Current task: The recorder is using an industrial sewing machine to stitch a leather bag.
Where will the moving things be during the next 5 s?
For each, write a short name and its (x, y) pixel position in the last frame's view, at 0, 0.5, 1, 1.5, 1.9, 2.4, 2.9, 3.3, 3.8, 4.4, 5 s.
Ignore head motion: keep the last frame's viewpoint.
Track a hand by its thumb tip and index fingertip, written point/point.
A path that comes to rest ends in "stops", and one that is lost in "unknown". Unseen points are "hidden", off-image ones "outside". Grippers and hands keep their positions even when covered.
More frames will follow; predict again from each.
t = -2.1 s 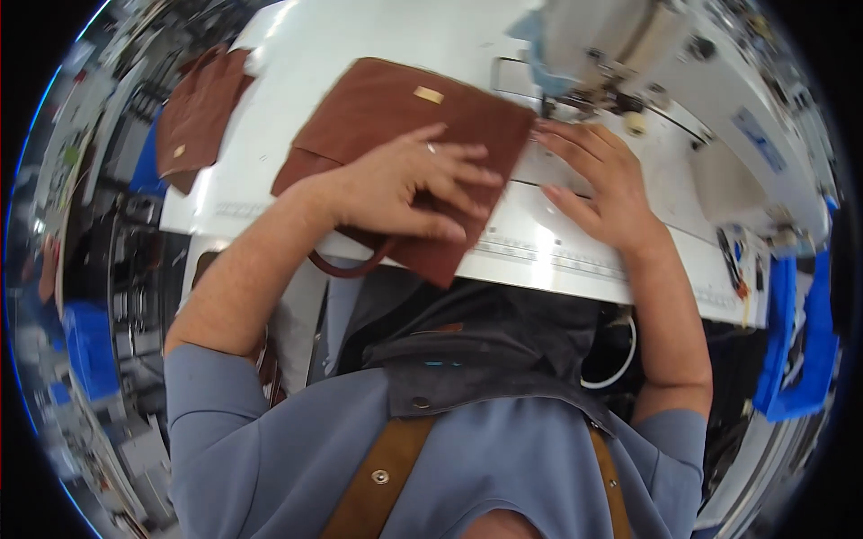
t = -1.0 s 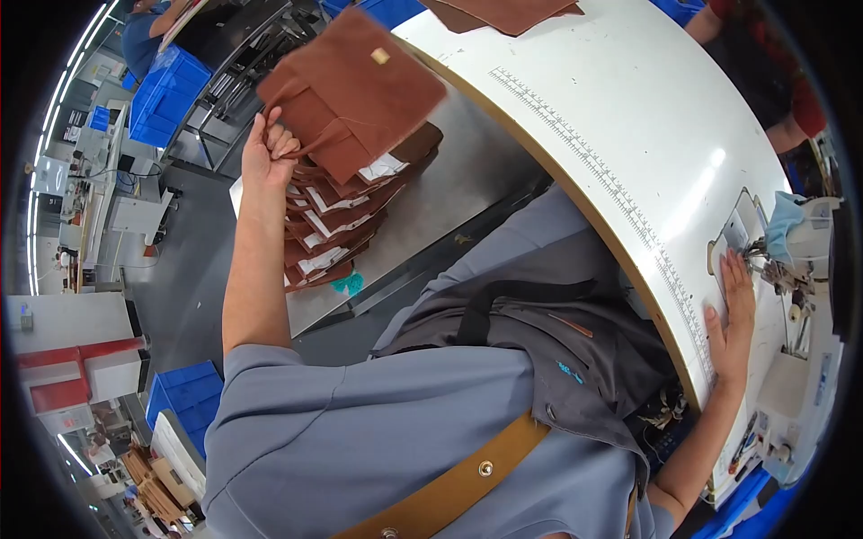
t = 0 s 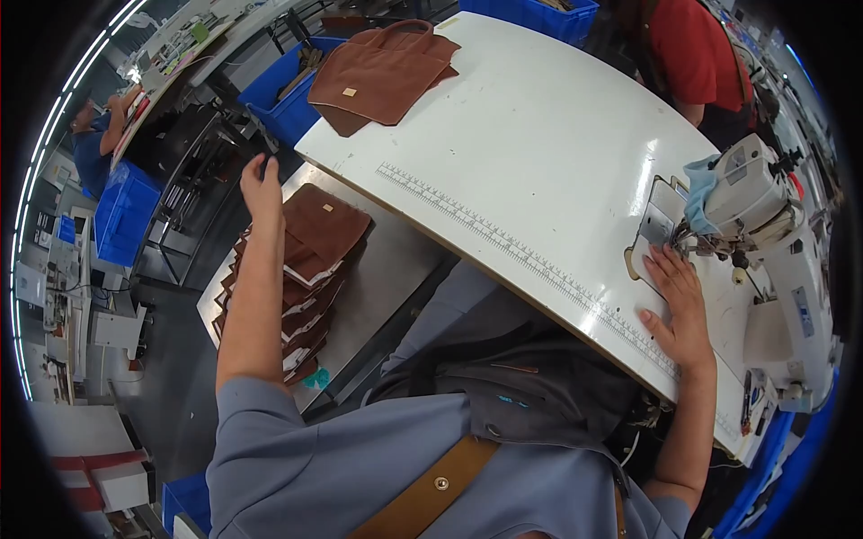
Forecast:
brown leather bag with gold plate: (382, 74) (406, 67) (421, 124) (431, 135) (437, 142) (453, 169) (472, 163) (471, 166) (465, 148) (484, 127) (731, 40)
brown bag panels with white lining: (345, 120) (363, 119) (386, 211) (391, 220) (406, 232) (431, 260) (442, 259) (442, 259) (427, 247) (427, 247) (412, 134)
left hand: (271, 159)/(262, 157) (337, 86)/(303, 76) (352, 148)/(301, 121) (468, 124)/(461, 90) (492, 124)/(481, 91) (514, 146)/(500, 106) (520, 124)/(489, 95) (515, 121)/(487, 101) (492, 103)/(471, 91) (483, 97)/(469, 88) (390, 57)/(382, 66)

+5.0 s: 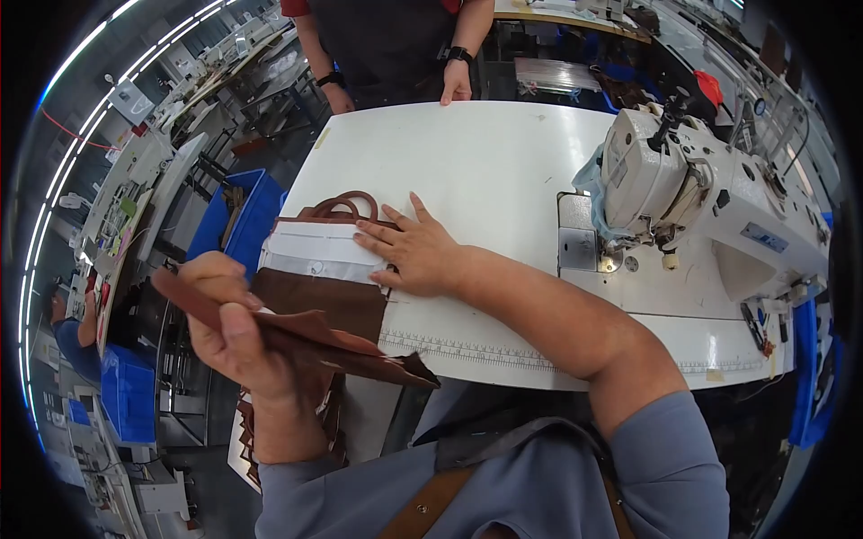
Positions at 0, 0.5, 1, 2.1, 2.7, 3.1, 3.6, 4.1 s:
brown leather bag with gold plate: (307, 337) (437, 323) (476, 322) (483, 322) (497, 313) (503, 307) (507, 306) (492, 315)
left hand: (239, 308)/(246, 294) (487, 259)/(466, 259) (528, 235)/(497, 246) (533, 241)/(512, 247) (546, 239)/(521, 245) (549, 243)/(523, 235) (412, 332)/(387, 317) (411, 424)/(415, 408)
right hand: (375, 276)/(363, 235) (524, 259)/(507, 281) (541, 282)/(548, 277) (554, 272)/(563, 267) (566, 265)/(572, 257) (571, 259)/(577, 255) (576, 259)/(587, 257) (565, 268)/(578, 265)

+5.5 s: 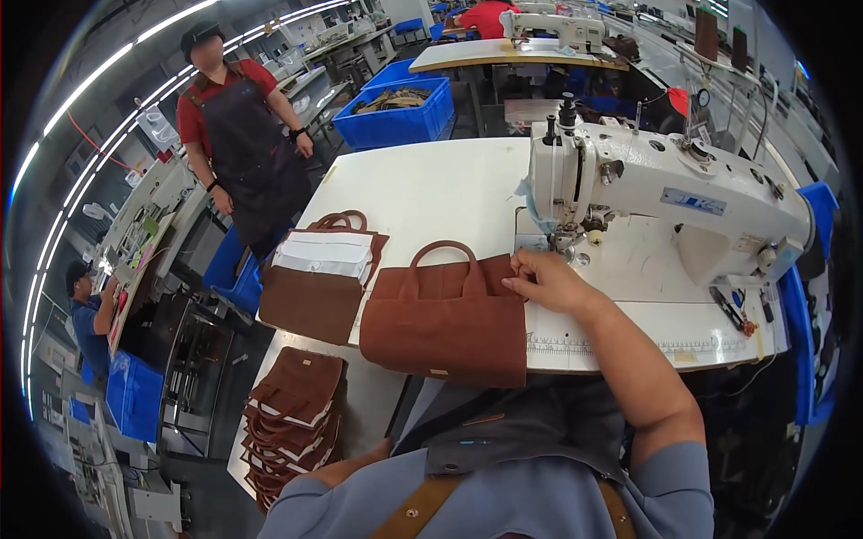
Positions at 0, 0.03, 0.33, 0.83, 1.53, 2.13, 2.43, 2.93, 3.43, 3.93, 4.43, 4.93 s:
left hand: (390, 361)/(396, 352) (390, 373)/(395, 364) (398, 453)/(397, 446) (404, 433)/(405, 432) (410, 431)/(410, 429) (413, 430)/(413, 425) (415, 428)/(415, 424) (420, 432)/(416, 422) (419, 430)/(418, 421) stops

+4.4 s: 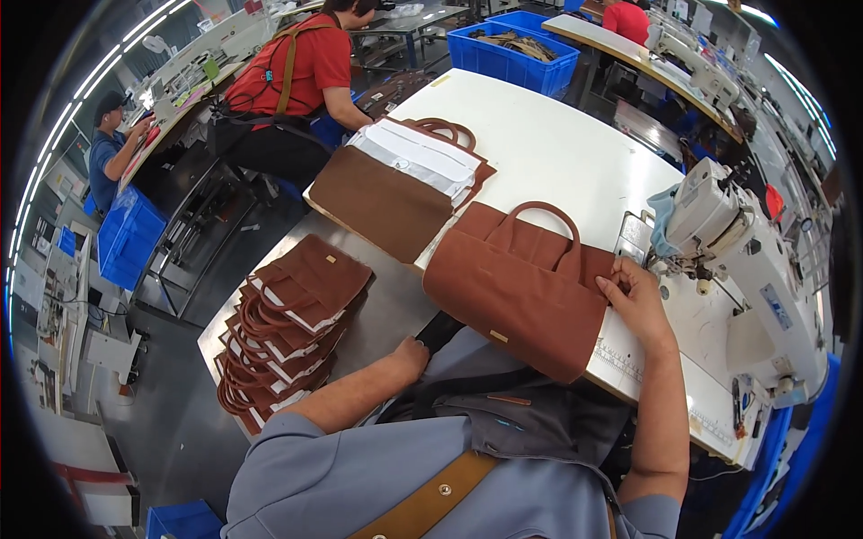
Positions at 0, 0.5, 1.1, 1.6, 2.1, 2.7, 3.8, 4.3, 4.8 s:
brown leather bag with gold plate: (518, 290) (516, 291) (515, 290) (512, 291) (524, 278) (539, 278) (554, 277) (569, 277) (571, 271)
left hand: (416, 368)/(416, 365) (416, 367)/(414, 365) (414, 366)/(413, 362) (412, 367)/(412, 362) (572, 338)/(588, 312) (607, 310)/(615, 280) (615, 276)/(610, 269) (616, 295)/(630, 274) (621, 294)/(632, 265)
right hand: (600, 281)/(606, 279) (599, 282)/(607, 280) (598, 283)/(607, 281) (594, 285)/(606, 282) (596, 275)/(608, 276) (641, 302)/(645, 284) (637, 305)/(633, 297) (639, 303)/(636, 289) (638, 301)/(640, 284)

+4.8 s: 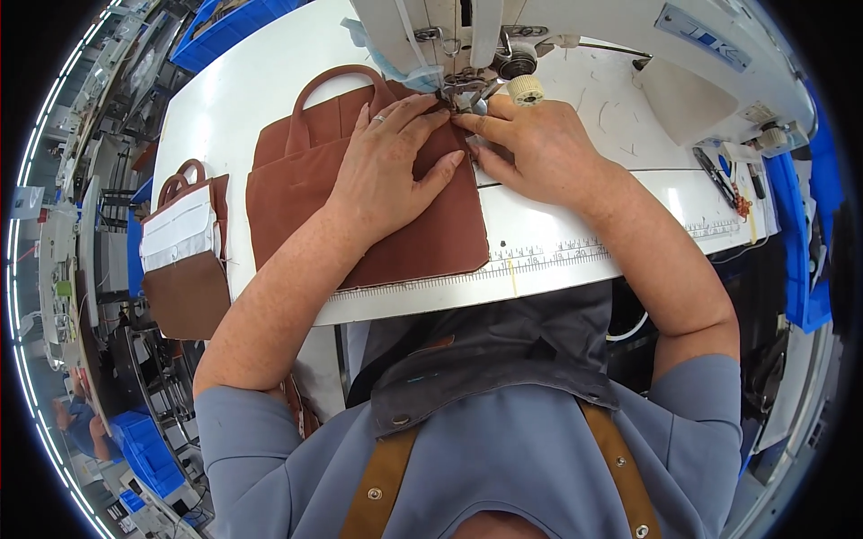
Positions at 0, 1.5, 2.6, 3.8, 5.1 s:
brown leather bag with gold plate: (365, 191) (364, 184) (362, 185) (366, 183) (351, 148)
left hand: (451, 158)/(440, 114) (431, 163)/(430, 119) (440, 143)/(428, 100) (436, 205)/(457, 161) (451, 178)/(457, 125)
right hand: (479, 149)/(469, 124) (495, 54)/(479, 82) (484, 134)/(478, 122) (495, 165)/(481, 154) (489, 138)/(480, 118)

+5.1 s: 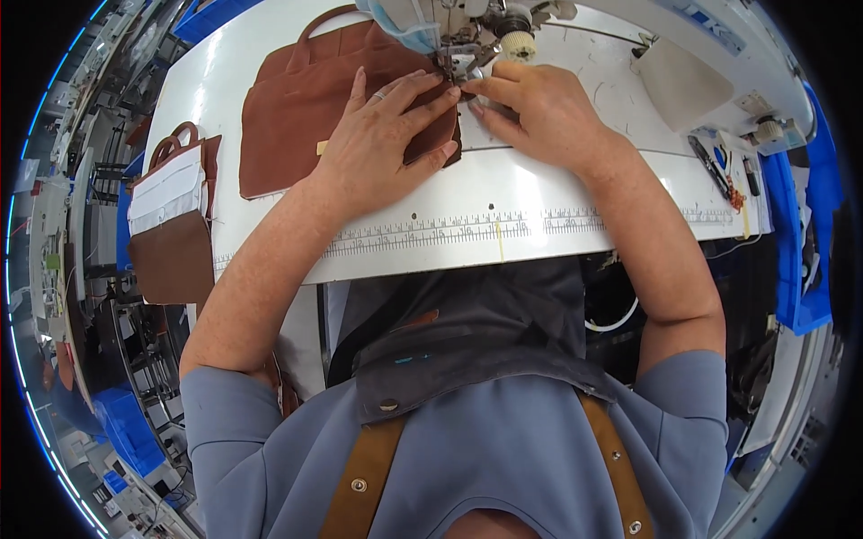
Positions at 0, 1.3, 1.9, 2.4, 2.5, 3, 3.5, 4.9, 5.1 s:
brown leather bag with gold plate: (344, 110) (346, 108) (334, 81) (331, 67) (330, 69) (334, 57) (330, 65) (334, 180) (335, 182)
brown bag panels with white lining: (173, 218) (173, 218) (173, 218) (173, 218) (173, 218) (173, 218) (156, 202) (158, 178) (158, 178)
left hand: (442, 145)/(451, 94) (402, 161)/(445, 151) (390, 110)/(442, 104) (384, 94)/(441, 78) (382, 95)/(440, 78) (328, 131)/(323, 68) (208, 162)/(188, 137) (437, 117)/(437, 78) (437, 115)/(436, 77)
right hand: (483, 108)/(474, 89) (471, 150)/(469, 141) (475, 124)/(466, 110) (475, 116)/(472, 91) (476, 115)/(472, 91) (483, 113)/(472, 87) (484, 112)/(473, 88) (468, 116)/(457, 89) (468, 114)/(461, 91)

